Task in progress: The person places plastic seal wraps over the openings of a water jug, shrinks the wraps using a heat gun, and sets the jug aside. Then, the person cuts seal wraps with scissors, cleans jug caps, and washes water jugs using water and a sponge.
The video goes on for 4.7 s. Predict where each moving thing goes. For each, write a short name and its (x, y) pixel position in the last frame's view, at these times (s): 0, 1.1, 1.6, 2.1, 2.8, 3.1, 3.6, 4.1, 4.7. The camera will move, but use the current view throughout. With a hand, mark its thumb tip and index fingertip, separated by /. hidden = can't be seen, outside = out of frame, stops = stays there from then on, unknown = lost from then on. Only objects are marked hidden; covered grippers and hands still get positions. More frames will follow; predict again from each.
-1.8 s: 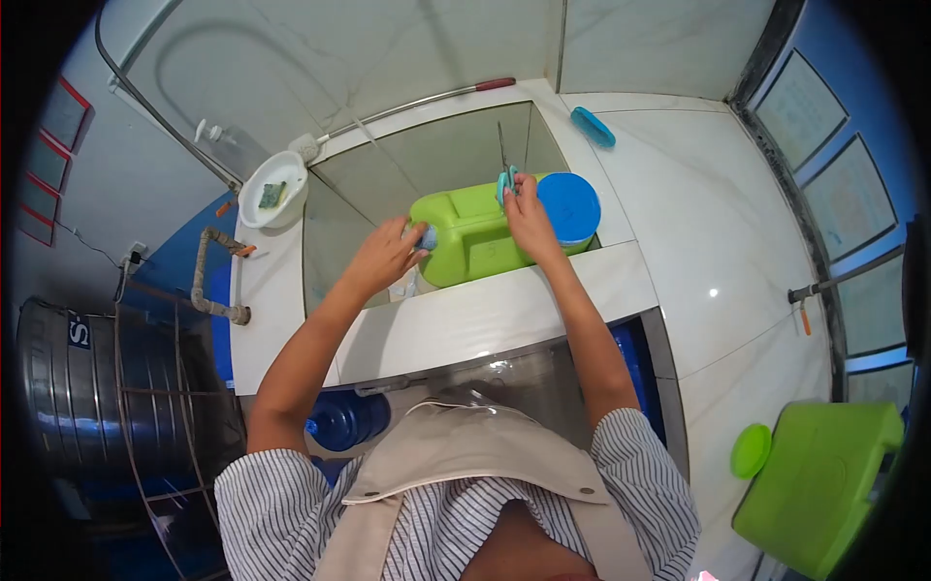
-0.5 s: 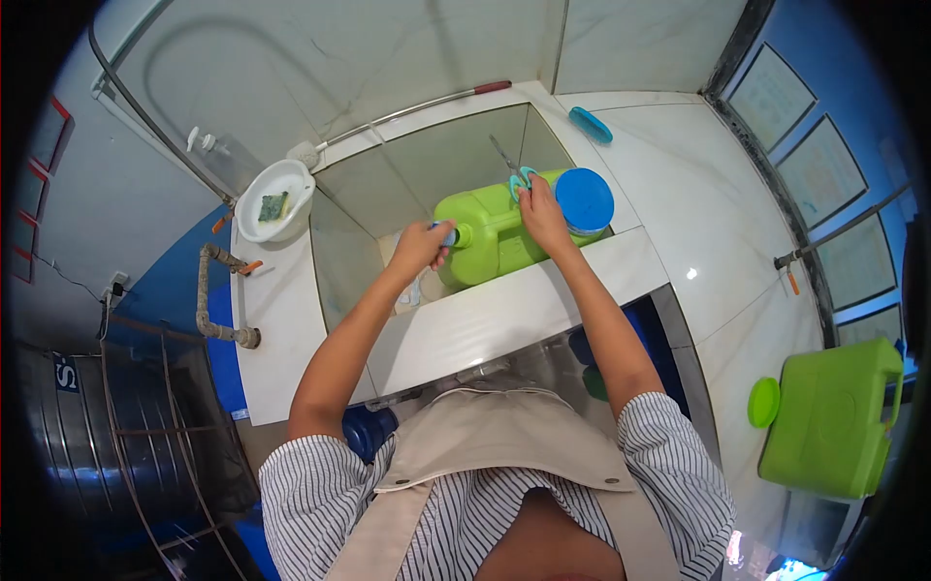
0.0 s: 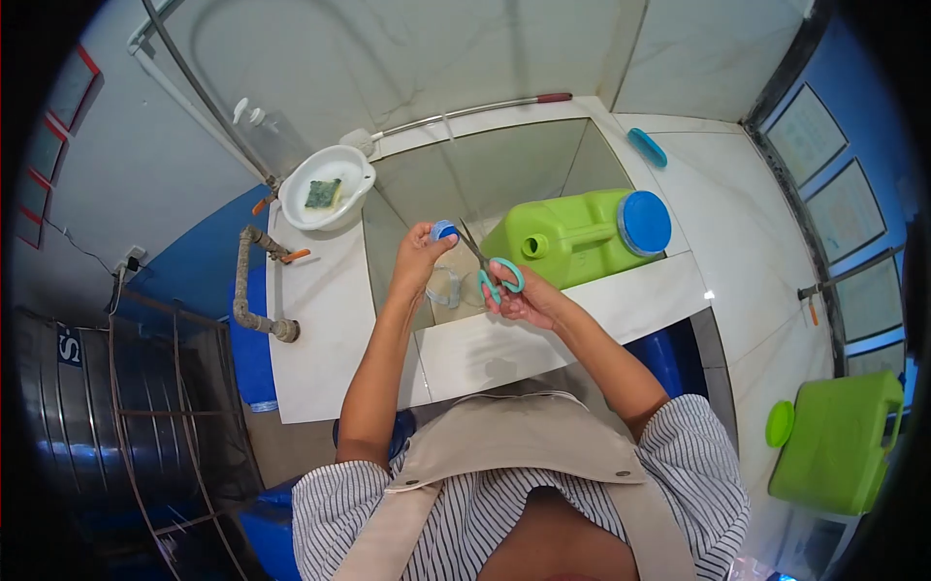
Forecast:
green plastic water jug: (567, 240) (567, 240) (567, 240) (567, 240) (567, 240) (567, 240) (567, 240) (551, 246) (465, 268)
teal-handled scissors: (486, 264) (492, 275) (467, 247) (493, 189) (452, 205) (463, 191) (555, 148) (636, 196) (504, 145)
small blue cap: (444, 231) (460, 237) (454, 252) (461, 242) (434, 219) (432, 220) (382, 262) (348, 292) (348, 292)
large blue lid: (644, 222) (644, 222) (644, 222) (644, 222) (644, 222) (644, 222) (644, 222) (592, 227) (501, 252)
small plastic seal wrap: (439, 229) (451, 236) (459, 233) (468, 229) (440, 210) (454, 207) (504, 207) hidden hidden
large printed plastic seal wrap: (623, 227) (623, 227) (623, 227) (623, 227) (623, 227) (623, 227) (596, 219) (563, 211) (525, 246)
left hand: (454, 237)/(442, 226) (465, 245)/(464, 231) (476, 262)/(475, 250) (473, 256)/(463, 246) (446, 226)/(437, 218) (432, 223)/(431, 222) (353, 266)/(341, 274) (496, 210)/(494, 201) (509, 256)/(483, 217)
right hand: (493, 264)/(490, 293) (491, 279)/(500, 308) (482, 256)/(485, 232) (483, 215)/(487, 202) (457, 217)/(454, 198) (458, 200)/(457, 187) (551, 153)/(563, 150) (625, 201)/(624, 199) (495, 144)/(486, 140)

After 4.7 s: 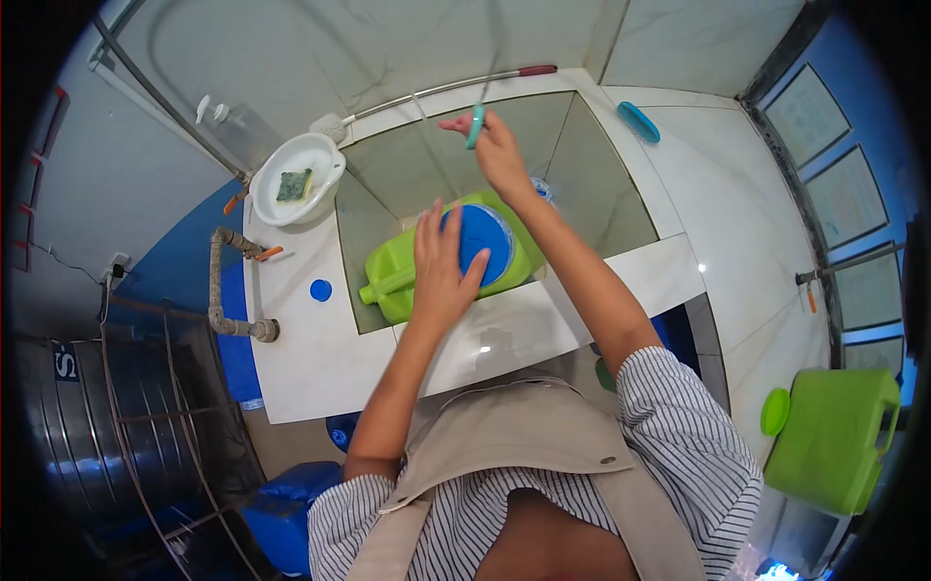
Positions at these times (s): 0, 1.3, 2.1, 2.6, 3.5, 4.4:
teal-handled scissors: (476, 126) (463, 223) (513, 219) (530, 209) (572, 105) (646, 132)
large blue lid: (477, 244) (412, 211) (454, 199) (484, 211) (544, 190) (360, 145)
large printed plastic seal wrap: (506, 232) (402, 174) (406, 168) (430, 187) (466, 185) (523, 190)
left hand: (484, 251)/(454, 209) (400, 198)/(382, 197) (423, 199)/(407, 196) (455, 215)/(438, 211) (526, 206)/(507, 182) (352, 168)/(339, 161)
right hand: (465, 126)/(455, 122) (463, 228)/(464, 257) (532, 209)/(513, 265) (521, 217)/(516, 250) (567, 121)/(574, 104) (644, 149)/(654, 150)

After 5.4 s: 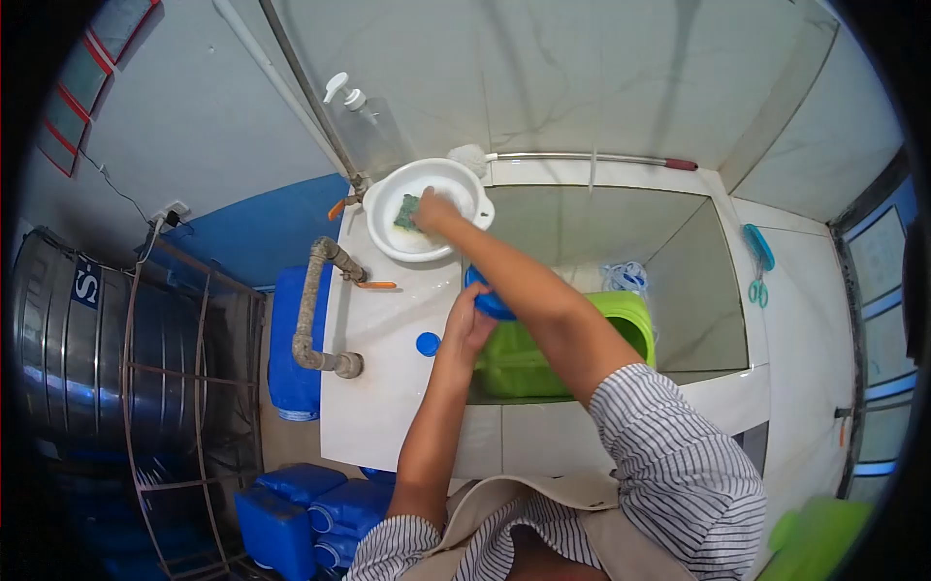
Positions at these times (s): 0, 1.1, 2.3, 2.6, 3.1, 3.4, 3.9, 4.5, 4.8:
green plastic water jug: (550, 352) (550, 352) (558, 335) (598, 291) (588, 277) (551, 298) (540, 311) (537, 315) (541, 308)
large blue lid: (490, 295) (540, 259) (396, 338) stops
yellow and green sponge: (412, 214) (505, 265) (605, 309) (668, 206) (619, 266) (603, 335) (574, 261) (573, 247) (592, 306)
left hand: (488, 280)/(498, 269) (492, 246)/(519, 239) (567, 356)/(557, 323) (591, 291)/(570, 285) (596, 249)/(571, 267) (532, 281)/(519, 304) (509, 288)/(510, 317) stops
right hand: (414, 209)/(426, 204) (506, 275)/(506, 254) (603, 316)/(592, 311) (653, 218)/(647, 207) (606, 281)/(601, 276) (598, 343)/(595, 334) (567, 275)/(562, 267) (573, 272)/(570, 255) (588, 338)/(582, 307)

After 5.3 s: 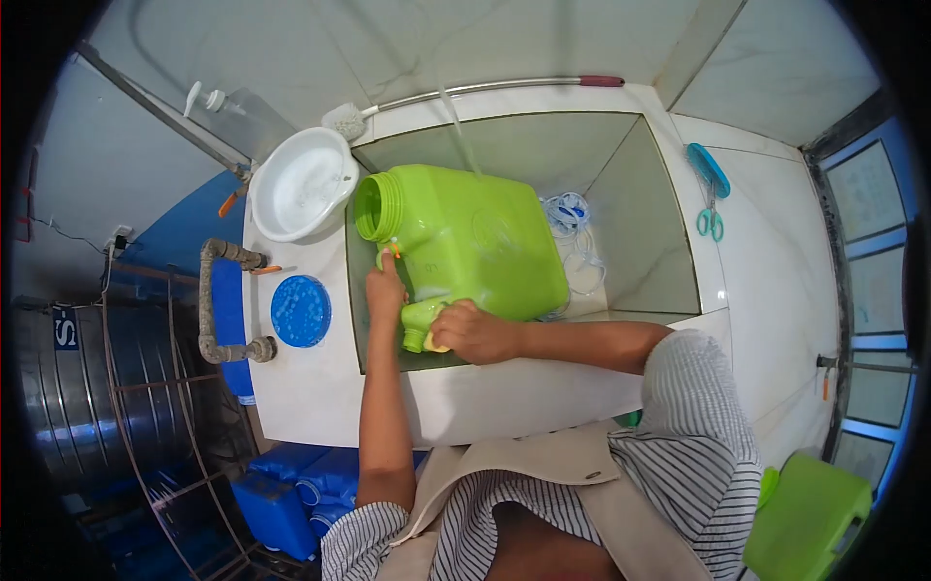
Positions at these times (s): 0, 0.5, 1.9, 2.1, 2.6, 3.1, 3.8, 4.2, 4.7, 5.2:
green plastic water jug: (463, 254) (462, 254) (545, 230) (516, 250) (480, 274) (445, 263) (447, 272) (451, 268) (457, 268) (497, 255)
yellow and green sponge: (438, 334) (465, 192) (603, 144) (573, 167) (484, 202) (426, 229) (400, 164) (506, 209) (511, 205) (519, 196)
left hand: (387, 248)/(398, 277) (386, 244)/(396, 267) (552, 206)/(531, 171) (506, 237)/(495, 199) (473, 279)/(466, 245) (391, 252)/(385, 248) (388, 254)/(381, 250) (389, 252)/(383, 251) (390, 248)/(382, 245) (443, 209)/(414, 195)
right hand: (458, 340)/(448, 338) (474, 208)/(468, 194) (592, 162)/(596, 147) (569, 173)/(570, 156) (500, 189)/(477, 187) (439, 243)/(427, 224) (401, 179)/(399, 159) (497, 221)/(500, 209) (518, 232)/(531, 231) (543, 220)/(506, 194)

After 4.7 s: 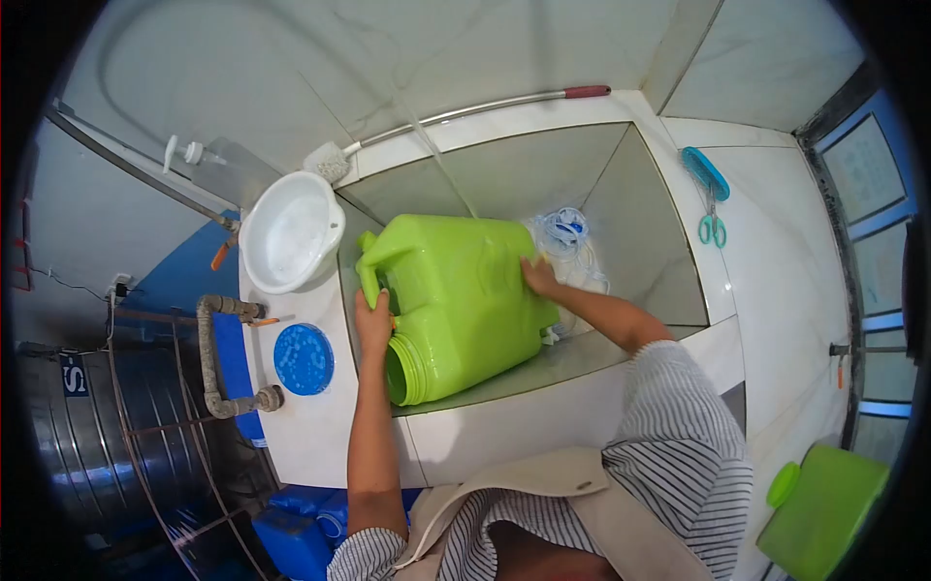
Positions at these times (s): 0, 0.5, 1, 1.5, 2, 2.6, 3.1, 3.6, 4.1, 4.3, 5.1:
green plastic water jug: (457, 302) (494, 296) (507, 271) (550, 319) (577, 427) (554, 463) (543, 405) (549, 418) (561, 456) (556, 461) (480, 315)
yellow and green sponge: (506, 230) (507, 223) (510, 202) (560, 208) hidden hidden hidden hidden hidden hidden (327, 205)
left hand: (385, 291)/(378, 288) (433, 253)/(402, 240) (455, 251)/(431, 265) (524, 318)/(506, 296) (571, 483)/(572, 479) (532, 523)/(532, 525) (549, 427)/(549, 413) (548, 468)/(544, 463) (542, 512)/(542, 514) (550, 503)/(548, 502) (452, 322)/(435, 302)
right hand: (515, 258)/(529, 254) (538, 256)/(496, 232) (528, 228)/(530, 205) (605, 238)/(599, 222) (571, 355)/(572, 343) (511, 341)/(508, 328) (592, 323)/(591, 308) (583, 397)/(570, 392) (559, 377)/(551, 366) (582, 391)/(575, 380) (331, 250)/(330, 240)

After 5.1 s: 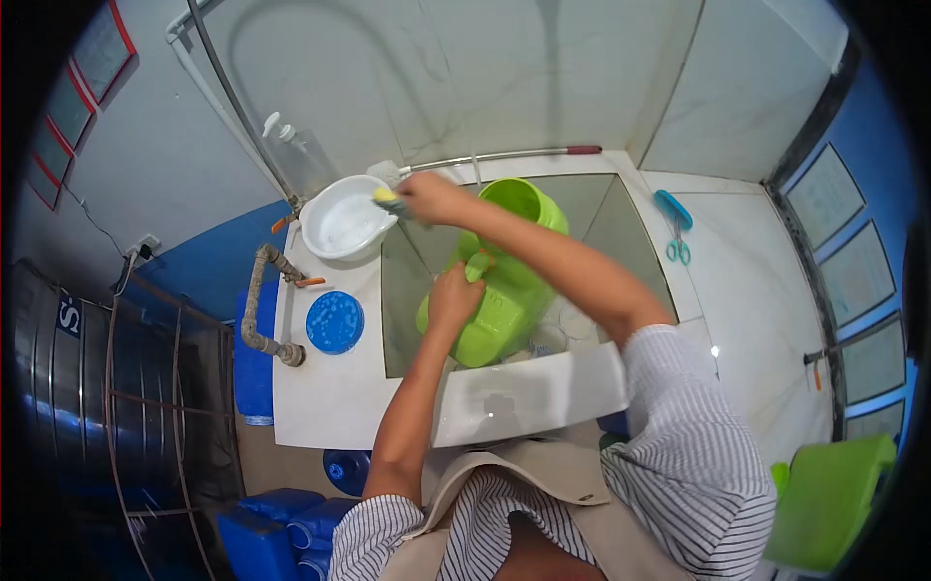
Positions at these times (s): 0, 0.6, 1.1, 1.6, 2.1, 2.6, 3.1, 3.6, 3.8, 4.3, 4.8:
green plastic water jug: (498, 279) (488, 272) (500, 247) (512, 248) (486, 284) (505, 264) (515, 246) (505, 265) (502, 267) (426, 221) (383, 238)
yellow and green sponge: (387, 199) (344, 224) (344, 224) (344, 224) (344, 224) (344, 224) (344, 224) (344, 224) (344, 224) hidden hidden
left hand: (477, 281)/(466, 267) (451, 258)/(447, 258) (475, 212)/(463, 202) (500, 232)/(494, 210) (439, 272)/(428, 284) (462, 250)/(446, 255) (497, 204)/(475, 194) (472, 243)/(467, 259) (420, 294)/(432, 297) (368, 349)/(400, 334) (284, 386)/(308, 367)
right hand: (414, 200)/(410, 198) (471, 169)/(464, 175) (464, 162)/(460, 168) (464, 156)/(461, 160) (472, 163)/(468, 171) (466, 161)/(459, 169) (465, 155)/(457, 161) (481, 242)/(475, 209) (483, 250)/(476, 214) (403, 73)/(423, 53) (394, 82)/(417, 68)

